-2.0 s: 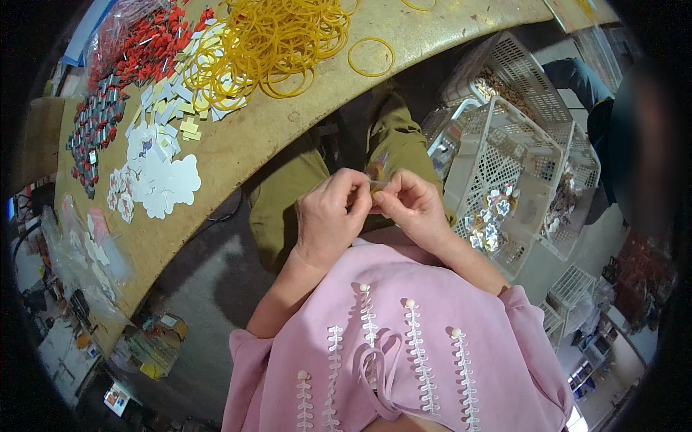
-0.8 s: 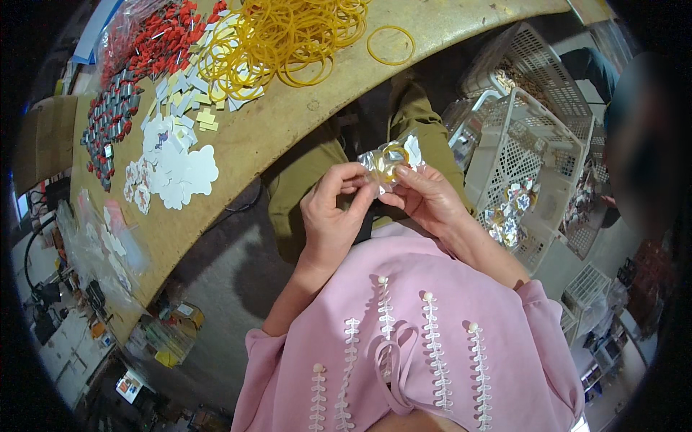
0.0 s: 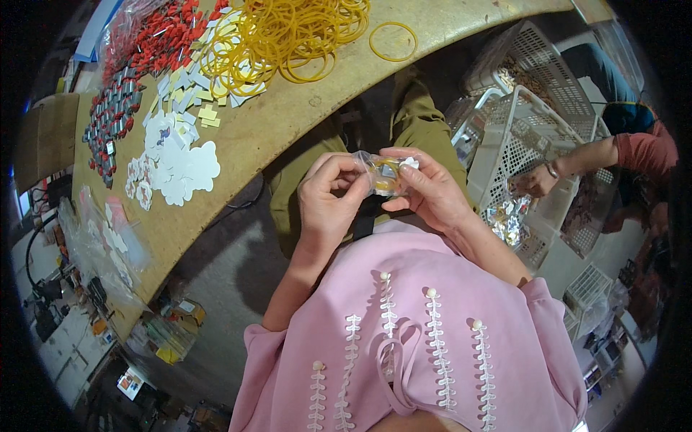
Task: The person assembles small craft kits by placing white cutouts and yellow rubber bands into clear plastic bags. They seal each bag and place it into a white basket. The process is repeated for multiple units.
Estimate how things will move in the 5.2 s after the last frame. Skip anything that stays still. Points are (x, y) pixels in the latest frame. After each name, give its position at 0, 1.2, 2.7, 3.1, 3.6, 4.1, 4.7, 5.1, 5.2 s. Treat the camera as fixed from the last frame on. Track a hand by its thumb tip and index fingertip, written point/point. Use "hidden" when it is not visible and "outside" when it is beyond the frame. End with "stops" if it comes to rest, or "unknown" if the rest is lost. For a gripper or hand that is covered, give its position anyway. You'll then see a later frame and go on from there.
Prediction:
small clear zip bag of craft parts: (387, 174) (385, 172) (404, 167) (421, 165) (419, 137) (405, 144) (390, 168) (384, 160) (374, 164)
small bunch of yellow rubber bands: (384, 176) (374, 175) (388, 151) (352, 132) hidden hidden hidden hidden hidden
left hand: (369, 176)/(362, 166) (359, 176)/(353, 167) (375, 166)/(382, 151) (304, 123)/(305, 103) (393, 161)/(389, 120) (382, 156)/(384, 147) (371, 171)/(373, 170) (373, 178)/(370, 165) (365, 170)/(364, 152)
right hand: (406, 165)/(385, 151) (405, 155)/(383, 151) (405, 162)/(392, 151) (423, 154)/(419, 152) (435, 132)/(410, 113) (422, 130)/(392, 119) (403, 132)/(388, 132) (392, 129)/(378, 132) (393, 128)/(378, 131)

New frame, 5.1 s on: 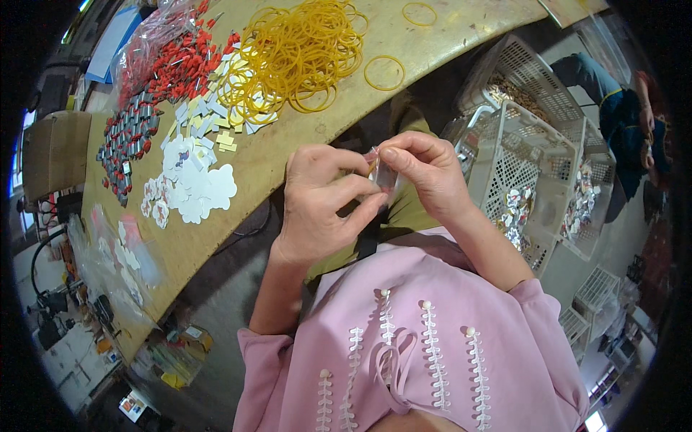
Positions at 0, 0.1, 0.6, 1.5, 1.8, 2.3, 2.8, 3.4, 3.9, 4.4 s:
small clear zip bag of craft parts: (382, 178) (373, 182) (378, 183) (384, 173) (389, 168) (397, 165) (409, 174) (398, 171) (402, 177) (401, 189)
left hand: (372, 195)/(369, 183) (365, 188)/(364, 172) (373, 191)/(372, 177) (353, 180)/(349, 181) (379, 184)/(381, 173) (389, 195)/(381, 191) (398, 204)/(391, 183) (386, 198)/(384, 184) (372, 193)/(375, 188) (370, 190)/(370, 185)
right hand: (387, 150)/(375, 154) (388, 149)/(375, 153) (382, 152)/(371, 154) (394, 141)/(388, 143) (409, 129)/(398, 132) (411, 153)/(401, 153) (418, 155)/(396, 154) (412, 158)/(389, 155) (423, 170)/(382, 149) (404, 181)/(383, 161)

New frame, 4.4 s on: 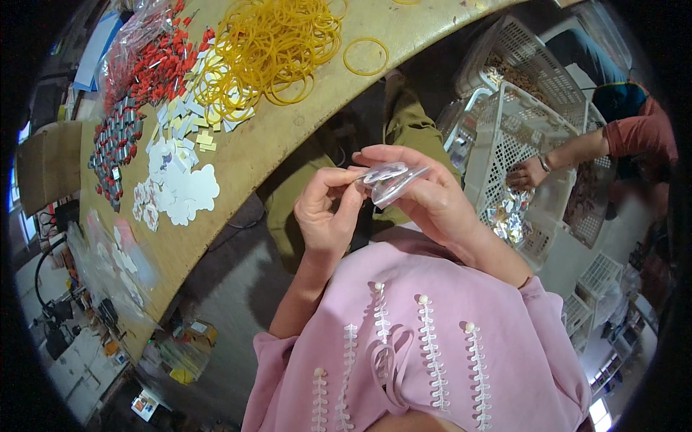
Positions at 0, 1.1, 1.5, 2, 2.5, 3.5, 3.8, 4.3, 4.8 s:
small clear zip bag of craft parts: (390, 180) (394, 185) (400, 193) (404, 200) (398, 201) (397, 211) (395, 205) (391, 197) (384, 200)
left hand: (358, 182)/(358, 177) (376, 198)/(363, 173) (378, 199)/(372, 190) (379, 208)/(365, 186) (396, 223)/(381, 175) (384, 220)/(380, 167) (380, 217)/(372, 196) (371, 210)/(368, 204) (378, 211)/(377, 198)
right hand: (393, 172)/(370, 152) (398, 171)/(370, 157) (410, 148)/(371, 157) (409, 160)/(371, 176) (405, 157)/(372, 167) (405, 204)/(374, 168) (400, 206)/(383, 147) (407, 182)/(394, 176) (394, 192)/(399, 186)

